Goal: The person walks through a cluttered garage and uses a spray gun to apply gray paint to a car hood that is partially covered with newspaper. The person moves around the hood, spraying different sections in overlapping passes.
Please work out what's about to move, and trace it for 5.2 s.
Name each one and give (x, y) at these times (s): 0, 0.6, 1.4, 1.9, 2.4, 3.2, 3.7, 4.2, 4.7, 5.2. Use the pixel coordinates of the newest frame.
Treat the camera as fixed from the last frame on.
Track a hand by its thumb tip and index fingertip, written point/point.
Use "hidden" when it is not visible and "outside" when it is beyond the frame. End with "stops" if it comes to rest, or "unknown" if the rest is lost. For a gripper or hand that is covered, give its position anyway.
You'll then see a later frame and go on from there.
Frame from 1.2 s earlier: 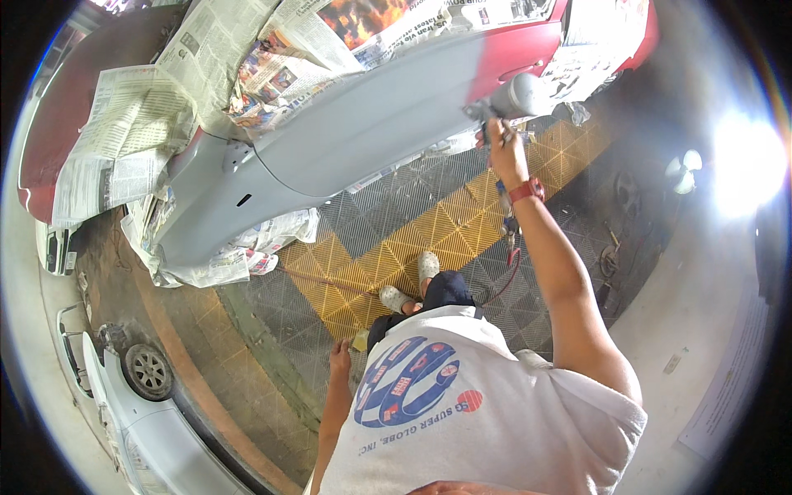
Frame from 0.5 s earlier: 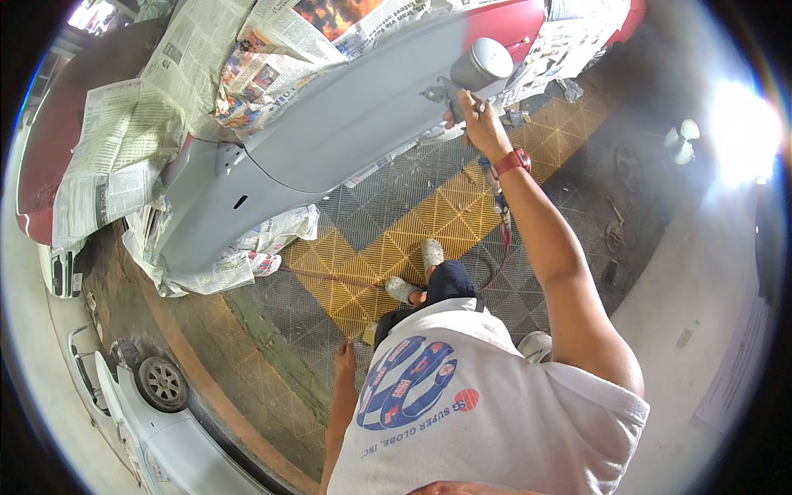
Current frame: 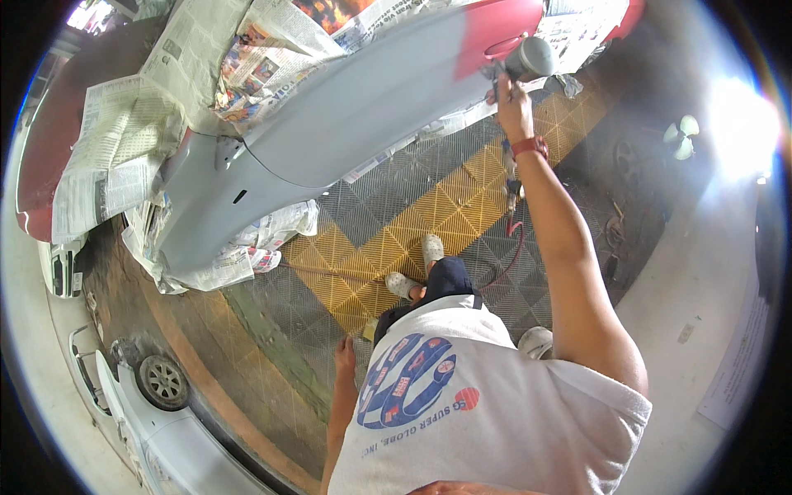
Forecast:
spray gun with paint cup: (517, 66) (526, 264) (443, 231) (397, 262) stops
left hand: (349, 337)/(348, 337) (372, 322)/(367, 323) (477, 344)/(466, 347) (460, 336)/(451, 341) (454, 340)/(448, 344) (450, 342)/(442, 342) (438, 392)/(440, 393) (422, 374)/(422, 373) (413, 372)/(411, 371) (430, 380)/(433, 380)
right hand: (495, 77)/(491, 88) (519, 283)/(522, 275) (458, 242)/(452, 235) (416, 263)/(409, 264) (419, 259)/(412, 259) (500, 309)/(498, 297) (482, 313)/(478, 311) (475, 309)/(473, 309) (476, 250)/(475, 243) (470, 237)/(469, 229)

